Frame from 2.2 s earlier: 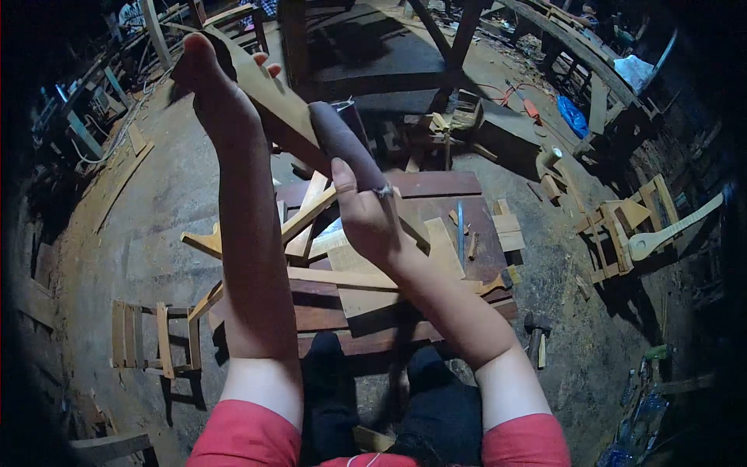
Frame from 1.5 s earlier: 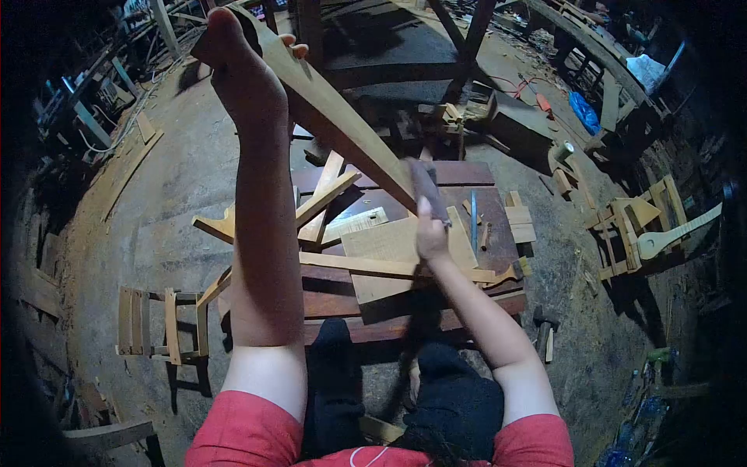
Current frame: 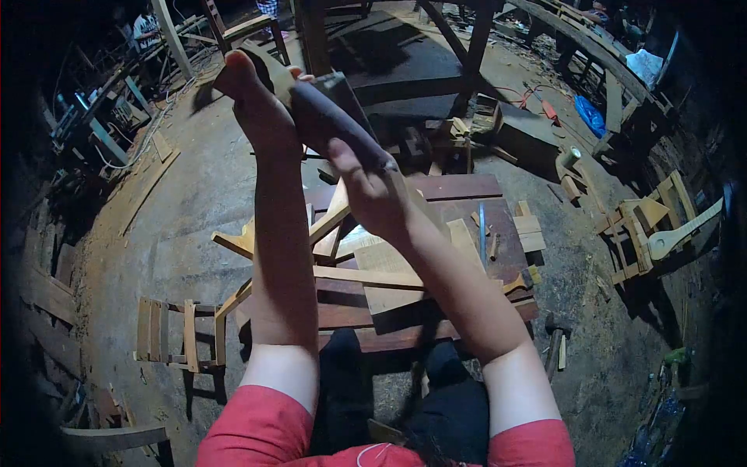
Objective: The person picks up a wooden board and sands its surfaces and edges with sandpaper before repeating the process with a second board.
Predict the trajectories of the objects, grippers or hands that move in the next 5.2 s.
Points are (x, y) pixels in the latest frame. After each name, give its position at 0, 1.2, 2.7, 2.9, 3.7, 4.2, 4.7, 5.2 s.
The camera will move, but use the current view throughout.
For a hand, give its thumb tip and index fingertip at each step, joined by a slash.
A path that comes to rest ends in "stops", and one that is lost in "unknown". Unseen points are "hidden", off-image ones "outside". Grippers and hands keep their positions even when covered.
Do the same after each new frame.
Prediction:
wide wooden board: (286, 99) (341, 139) (364, 145) (368, 138) (364, 150) (363, 152) stops
curled dark sandpaper: (338, 124) (421, 183) (459, 206) (460, 203) (447, 195) (447, 199) (444, 194) (435, 188)
left hand: (230, 62)/(275, 63) (239, 53)/(276, 60) (224, 63)/(244, 70) (252, 45)/(255, 51) (220, 72)/(262, 52) (214, 75)/(261, 54) (218, 76)/(260, 61) (222, 74)/(253, 66)
right hand: (345, 155)/(333, 134) (423, 196)/(413, 183) (463, 206)/(456, 209) (458, 203)/(456, 209) (445, 206)/(440, 198) (450, 208)/(442, 212) (449, 204)/(439, 204) (441, 201)/(429, 197)

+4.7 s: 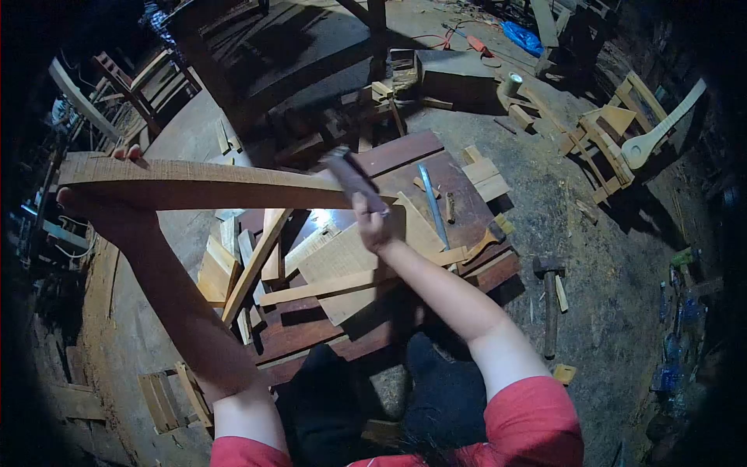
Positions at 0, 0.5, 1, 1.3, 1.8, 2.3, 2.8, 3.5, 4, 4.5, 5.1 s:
wide wooden board: (231, 187) (233, 188) (227, 184) (228, 183) (200, 178) (180, 180) (175, 176) (185, 167) (242, 234) (260, 262) (260, 266)
curled dark sandpaper: (355, 182) (337, 182) (354, 173) (343, 171) (311, 163) (286, 162) (303, 162) (269, 138) (382, 192) (369, 193) (360, 205)
left hand: (61, 206)/(98, 152) (61, 203)/(96, 158) (63, 193)/(96, 152) (62, 195)/(91, 150) (66, 192)/(102, 146) (69, 183)/(107, 141) (67, 163)/(114, 121) (74, 155)/(112, 116) (100, 283)/(115, 249) (149, 325)/(162, 297) (155, 303)/(170, 287)
right hand: (361, 193)/(355, 194) (346, 196)/(336, 193) (358, 181)/(354, 174) (347, 182)/(343, 180) (313, 180)/(308, 172) (288, 177)/(273, 155) (294, 164)/(289, 148) (280, 163)/(269, 144) (370, 212)/(372, 185) (365, 205)/(374, 199) (354, 250)/(353, 204)

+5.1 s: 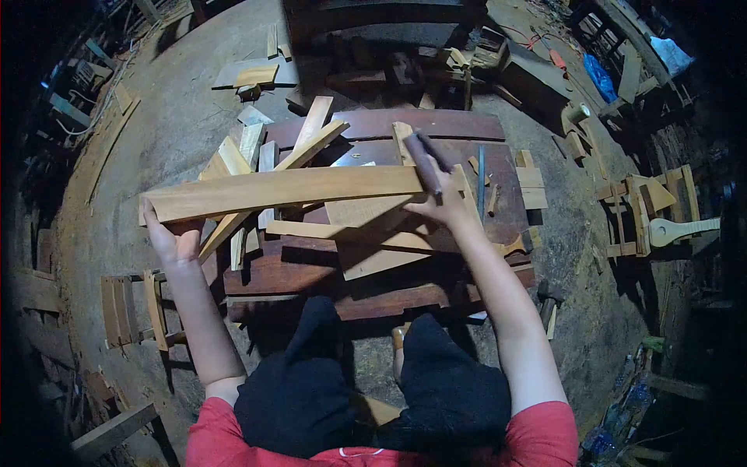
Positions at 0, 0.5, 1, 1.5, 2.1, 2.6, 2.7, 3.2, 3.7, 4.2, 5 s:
wide wooden board: (287, 187) (283, 159) (297, 199) (293, 193) (301, 195) (299, 194) (299, 195) (300, 199) (284, 203) (280, 203) (287, 198)
curled dark sandpaper: (427, 161) (385, 142) (373, 192) (404, 172) (404, 173) (408, 188) (445, 186) (436, 185) (390, 193) (343, 191) (434, 178)
left hand: (143, 199)/(168, 183) (120, 237)/(164, 137) (157, 238)/(204, 177) (153, 229)/(208, 171) (155, 233)/(207, 173) (160, 225)/(210, 173) (162, 226)/(212, 177) (166, 229)/(213, 182) (165, 236)/(221, 186) (166, 234)/(211, 187) (162, 233)/(204, 179)
right hand: (402, 206)/(419, 157) (368, 194)/(366, 150) (373, 217)/(375, 189) (408, 184)/(402, 175) (414, 190)/(409, 179) (414, 208)/(412, 191) (443, 201)/(439, 189) (434, 199)/(430, 180) (391, 208)/(389, 189) (356, 216)/(352, 189) (422, 194)/(419, 181)

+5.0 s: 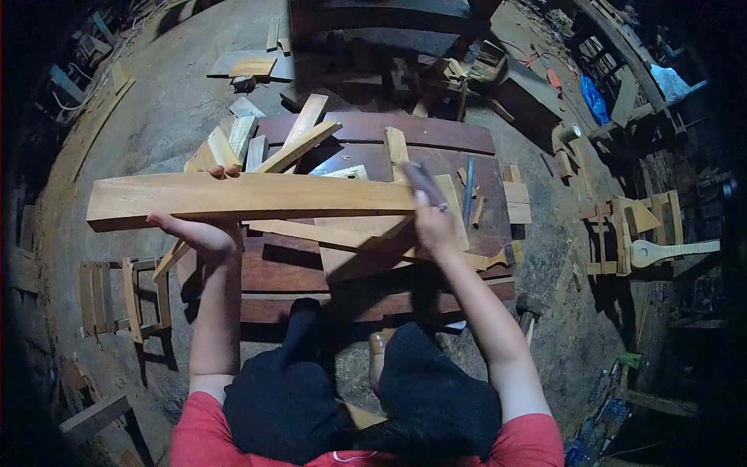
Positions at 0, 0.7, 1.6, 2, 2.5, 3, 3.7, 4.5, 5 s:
wide wooden board: (277, 195) (254, 202) (256, 202) (264, 195) (287, 188) (295, 187) (289, 187) (261, 190) (261, 190)
curled dark sandpaper: (425, 187) (302, 206) (428, 194) (407, 195) (461, 179) (447, 167) (401, 180) (439, 176) (440, 185)
left hand: (146, 221)/(194, 168) (146, 225)/(201, 173) (144, 228)/(199, 170) (146, 227)/(196, 160) (167, 186)/(210, 172) (210, 179)/(218, 178) (208, 177)/(218, 181) (211, 184)/(207, 179) (212, 184)/(214, 180)
right hand: (411, 202)/(409, 188) (329, 234)/(315, 205) (415, 200)/(410, 176) (406, 209)/(400, 188) (454, 186)/(455, 169) (430, 175)/(430, 166) (401, 196)/(400, 185) (426, 180)/(420, 163) (429, 193)/(428, 171)

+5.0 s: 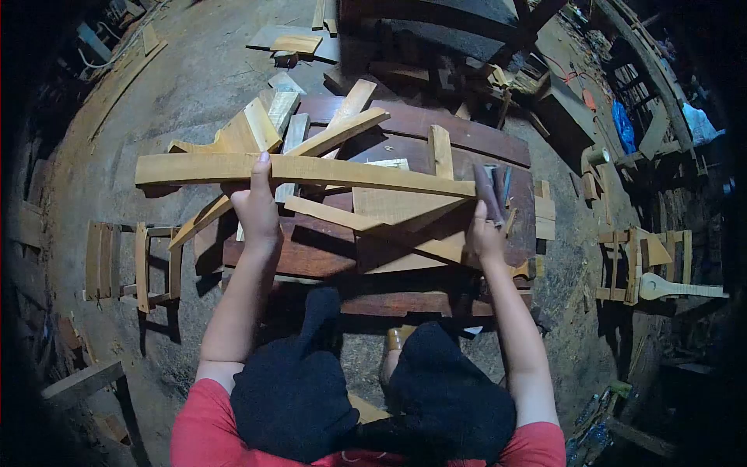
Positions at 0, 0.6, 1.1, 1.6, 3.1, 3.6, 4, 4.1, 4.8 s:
wide wooden board: (313, 170) (309, 166) (312, 164) (312, 164) (270, 155) (277, 157) (268, 157) (277, 144) (277, 144)
curled dark sandpaper: (490, 193) (486, 191) (492, 192) (505, 198) (478, 205) (478, 206) (477, 206) (477, 206) (484, 204)
left hand: (261, 156)/(260, 152) (267, 157)/(246, 156) (270, 152)/(243, 151) (267, 153)/(243, 148) (220, 176)/(230, 177) (228, 180)/(245, 182) (224, 182)/(245, 187) (232, 181)/(248, 188) (291, 193)/(297, 191)
right hand: (479, 199)/(480, 177) (466, 199)/(473, 179) (474, 198)/(478, 187) (500, 207)/(500, 191) (467, 222)/(472, 202) (467, 222)/(472, 203) (467, 220)/(472, 201) (469, 221)/(473, 203) (479, 215)/(484, 202)

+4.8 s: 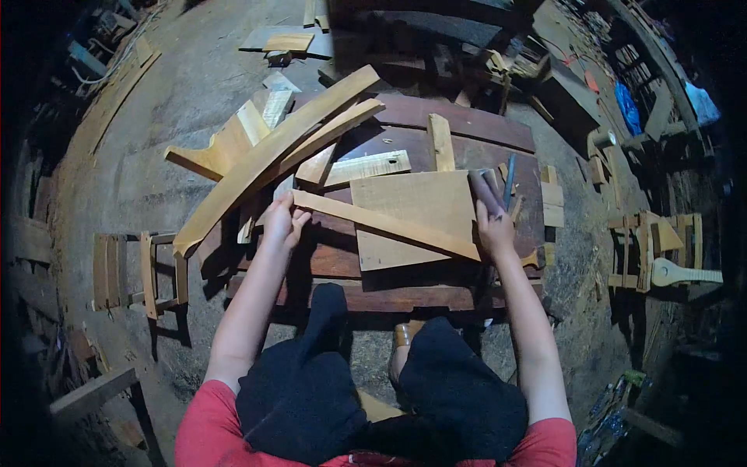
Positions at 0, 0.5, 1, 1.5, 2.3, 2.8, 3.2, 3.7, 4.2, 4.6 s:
curled dark sandpaper: (488, 193) (530, 178) (521, 179) (496, 171) (498, 173) (506, 181) (435, 176) (424, 168) (425, 171) (489, 176)
narrow wooden board: (391, 224) (383, 172) (361, 164) (358, 165) (375, 187) (373, 190) (366, 202) (363, 191) stops
left hand: (288, 192)/(295, 190) (252, 178)/(258, 172) (214, 159)/(216, 157) (210, 151)/(242, 143) (183, 182)/(240, 199) (180, 216)/(247, 219) (183, 245)/(257, 239) (180, 230)/(252, 224) (184, 229)/(252, 220) (183, 243)/(255, 230)
right hand: (483, 204)/(488, 191) (530, 183)/(517, 206) (515, 182)/(511, 200) (483, 178)/(491, 162) (492, 176)/(479, 161) (499, 182)/(486, 165) (448, 199)/(436, 177) (443, 188)/(429, 185) (439, 206)/(430, 182) (476, 201)/(481, 183)

